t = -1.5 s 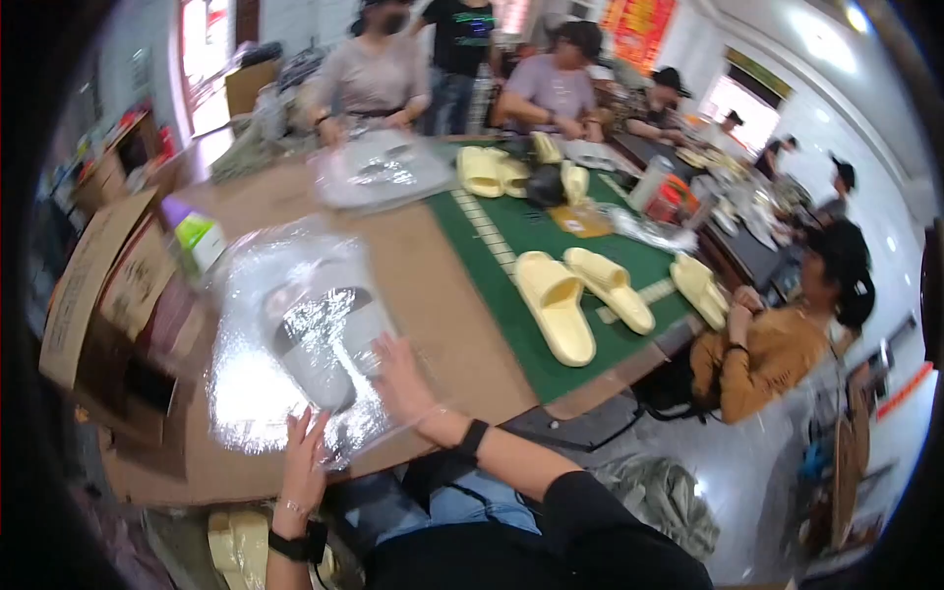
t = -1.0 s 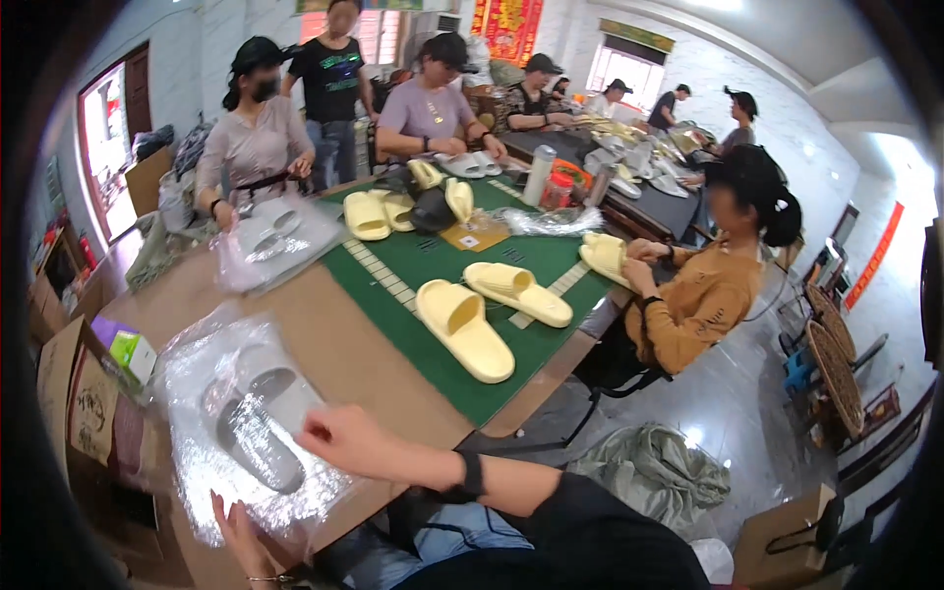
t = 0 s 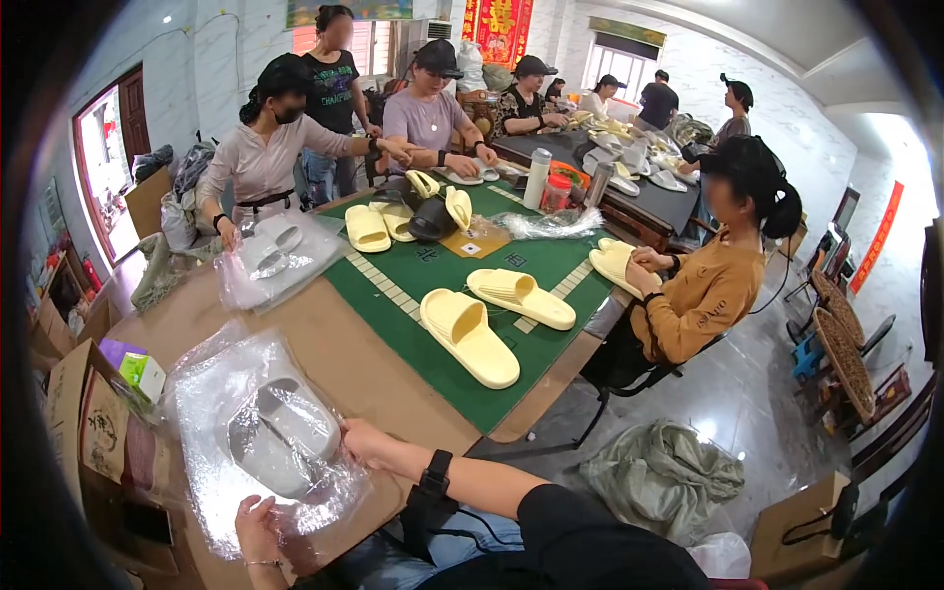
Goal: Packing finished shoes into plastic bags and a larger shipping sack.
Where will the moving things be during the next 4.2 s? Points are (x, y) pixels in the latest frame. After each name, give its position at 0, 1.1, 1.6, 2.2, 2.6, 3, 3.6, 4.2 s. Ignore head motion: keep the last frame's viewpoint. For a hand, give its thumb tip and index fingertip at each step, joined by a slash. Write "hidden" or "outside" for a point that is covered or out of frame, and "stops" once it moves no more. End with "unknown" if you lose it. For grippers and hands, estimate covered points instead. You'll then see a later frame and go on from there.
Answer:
grey slippers in clear plastic bag: (280, 432) (269, 445) (252, 432) (238, 494) hidden outside outside hidden
left hand: (265, 501)/(256, 494) (268, 545)/(299, 531) (271, 539)/(285, 524) (237, 575)/(238, 550) unknown
right hand: (340, 442)/(328, 442) (311, 493)/(302, 487) (314, 532)/(294, 505) outside/(302, 570) (344, 489)/(340, 486) (348, 498)/(344, 494) outside (412, 408)/(407, 388)

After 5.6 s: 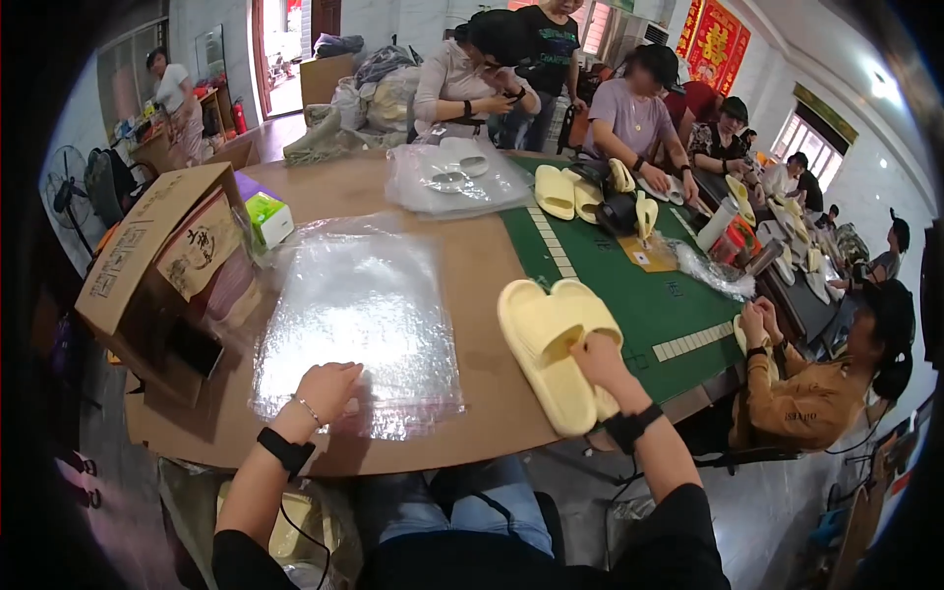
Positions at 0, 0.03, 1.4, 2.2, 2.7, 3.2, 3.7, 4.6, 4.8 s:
pair of yellow slippers: (562, 348) (552, 353) (490, 448) (473, 472) (466, 443) (431, 409) (429, 372) (406, 339) (406, 339)
clear plastic bag: (361, 332) (358, 336) (372, 339) (362, 340) (379, 338) (399, 351) (420, 365) (413, 355) (413, 355)
left hand: (349, 388)/(354, 372) (352, 387)/(355, 373) (412, 381)/(418, 365) (383, 391)/(394, 361) (392, 379)/(408, 350) (436, 407)/(454, 378) (397, 440)/(393, 395) (366, 317)/(372, 300) (374, 297)/(383, 281)
right hand: (571, 346)/(584, 352) (562, 354)/(575, 359) (511, 453)/(527, 454) (500, 474)/(519, 473) (475, 444)/(495, 447) (441, 411)/(449, 404) (435, 383)/(435, 379) (346, 484)/(362, 455) (338, 473)/(368, 428)

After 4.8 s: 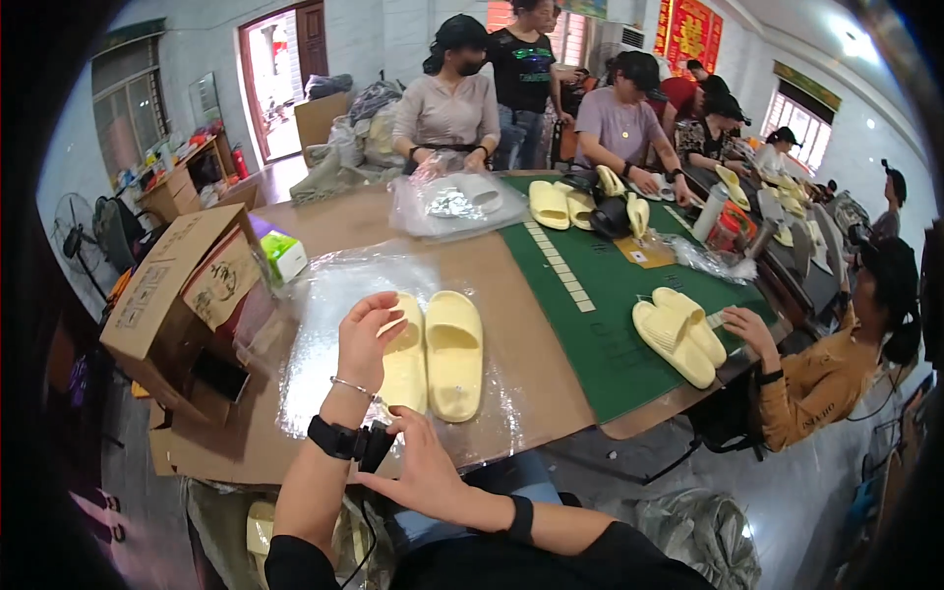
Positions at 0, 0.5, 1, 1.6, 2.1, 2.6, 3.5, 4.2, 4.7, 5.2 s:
left hand: (387, 312)/(394, 298) (426, 324)/(432, 309) (446, 354)/(450, 344) (449, 364)/(446, 355) (462, 380)/(460, 373) (467, 386)/(468, 379) (438, 393)/(448, 395) (424, 453)/(393, 390) (399, 441)/(399, 397) (366, 429)/(358, 398)
right hand: (363, 471)/(389, 429) (386, 453)/(384, 420) (383, 447)/(354, 414) (376, 436)/(350, 413) (394, 450)/(357, 417) (404, 433)/(369, 409) (362, 512)/(362, 493) (478, 435)/(490, 374) (462, 409)/(483, 365) (500, 410)/(503, 379)

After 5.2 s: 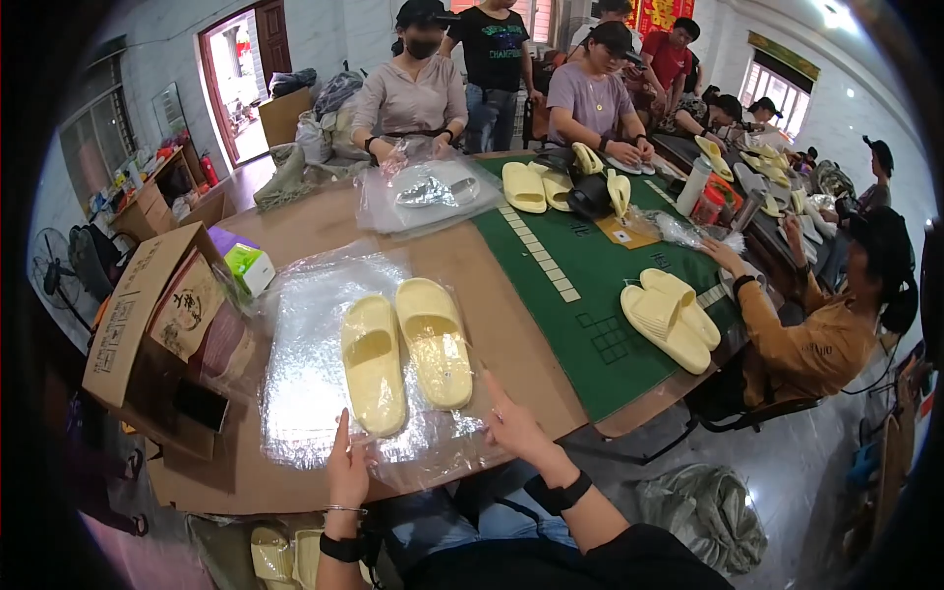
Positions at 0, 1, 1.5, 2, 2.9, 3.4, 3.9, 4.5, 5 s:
pair of yellow slippers: (404, 353) (404, 373) (407, 376) (409, 376) (379, 373) (248, 569) (301, 556) (274, 555) (274, 555)
clear plastic bag: (410, 370) (409, 388) (412, 388) (413, 387) (384, 387) (263, 582) (312, 569) (280, 567) (280, 567)
left hand: (354, 446)/(342, 415) (348, 477)/(359, 481) (367, 466)/(347, 449) (399, 457)/(337, 423) (377, 480)/(378, 444) outside (301, 588)/(290, 589) (328, 491)/(317, 466) (347, 424)/(344, 393)
right hand: (491, 415)/(491, 382) (495, 446)/(493, 447) (489, 439)/(499, 443) (480, 436)/(480, 407) (456, 467)/(456, 416) (402, 507)/(382, 473) (412, 505)/(395, 486) (548, 372)/(550, 349) (684, 316)/(680, 315)

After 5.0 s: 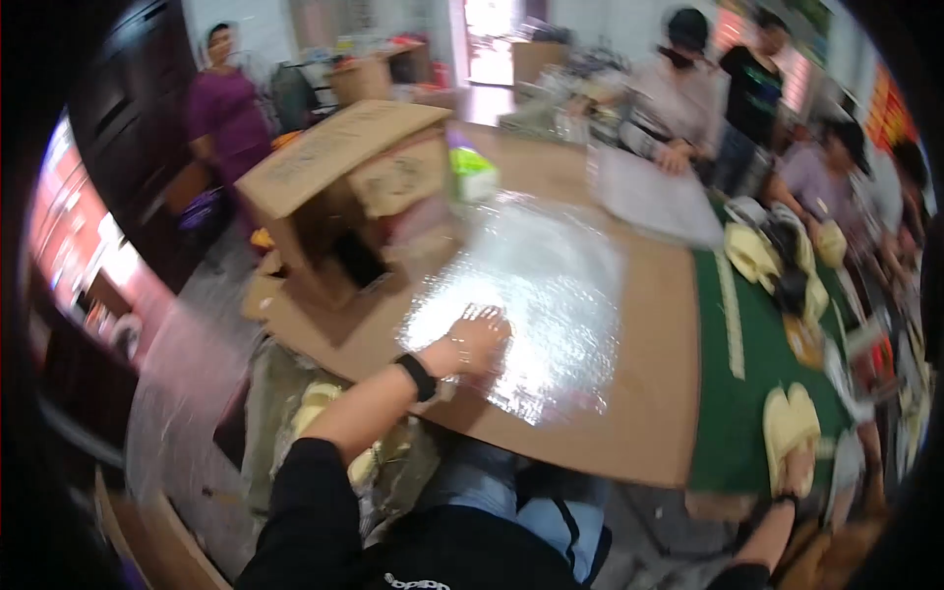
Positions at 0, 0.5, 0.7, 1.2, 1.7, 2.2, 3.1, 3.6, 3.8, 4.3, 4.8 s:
pair of yellow slippers: (792, 435) (772, 429) (733, 425) (590, 466) (579, 434) (566, 372) (563, 321) (562, 342) (557, 363) stops
clear plastic bag: (524, 310) (524, 303) (526, 311) (532, 316) (545, 325) (544, 337) (562, 339) (557, 357) (552, 379) (554, 374) (565, 371)
left hand: (490, 357)/(506, 330) (503, 358)/(509, 346) (512, 365)/(512, 357) (529, 349)/(528, 346) (552, 376)/(566, 365) (529, 396)/(548, 362) (498, 446)/(520, 394) (455, 397)/(466, 396) (444, 401)/(449, 405) (464, 387)/(453, 376) (498, 417)/(452, 357)
right hand: (798, 447)/(796, 444) (784, 422)/(786, 421) (759, 431)/(755, 424) (617, 476)/(615, 461) (583, 426)/(592, 430) (571, 370)/(580, 373) (623, 428)/(658, 383) (627, 441)/(625, 409) (596, 493)/(592, 456) (594, 453)/(587, 469) (582, 463)/(597, 440)

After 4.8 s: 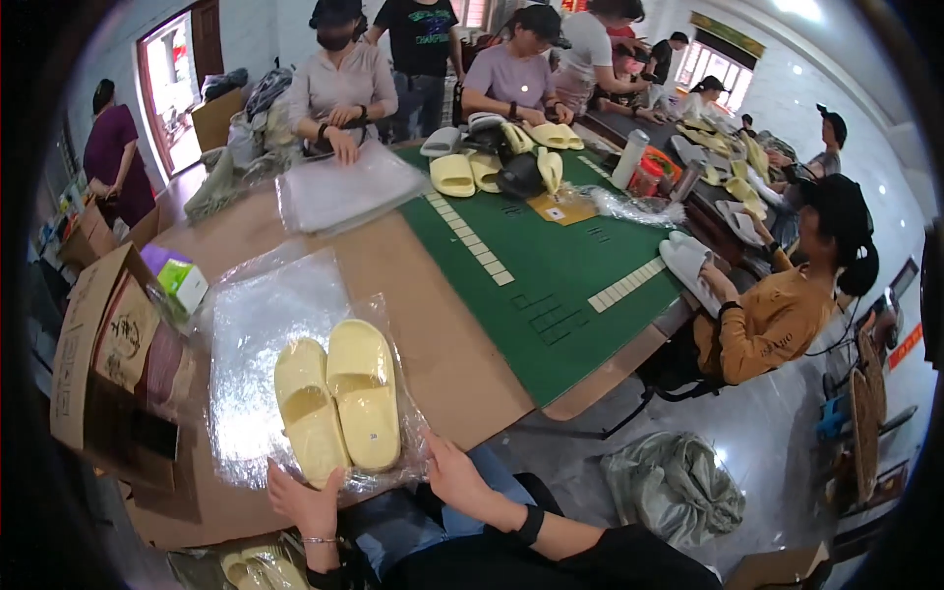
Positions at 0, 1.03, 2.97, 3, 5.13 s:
pair of yellow slippers: (339, 401) (232, 473) outside stops
clear plastic bag: (344, 404) (239, 485) outside stops
large green woven sack: (243, 568) (243, 568) outside outside outside
left hand: (338, 478)/(265, 460) (260, 559)/(239, 537) outside outside outside
right hand: (432, 459)/(425, 432) (380, 532)/(348, 479) outside outside outside

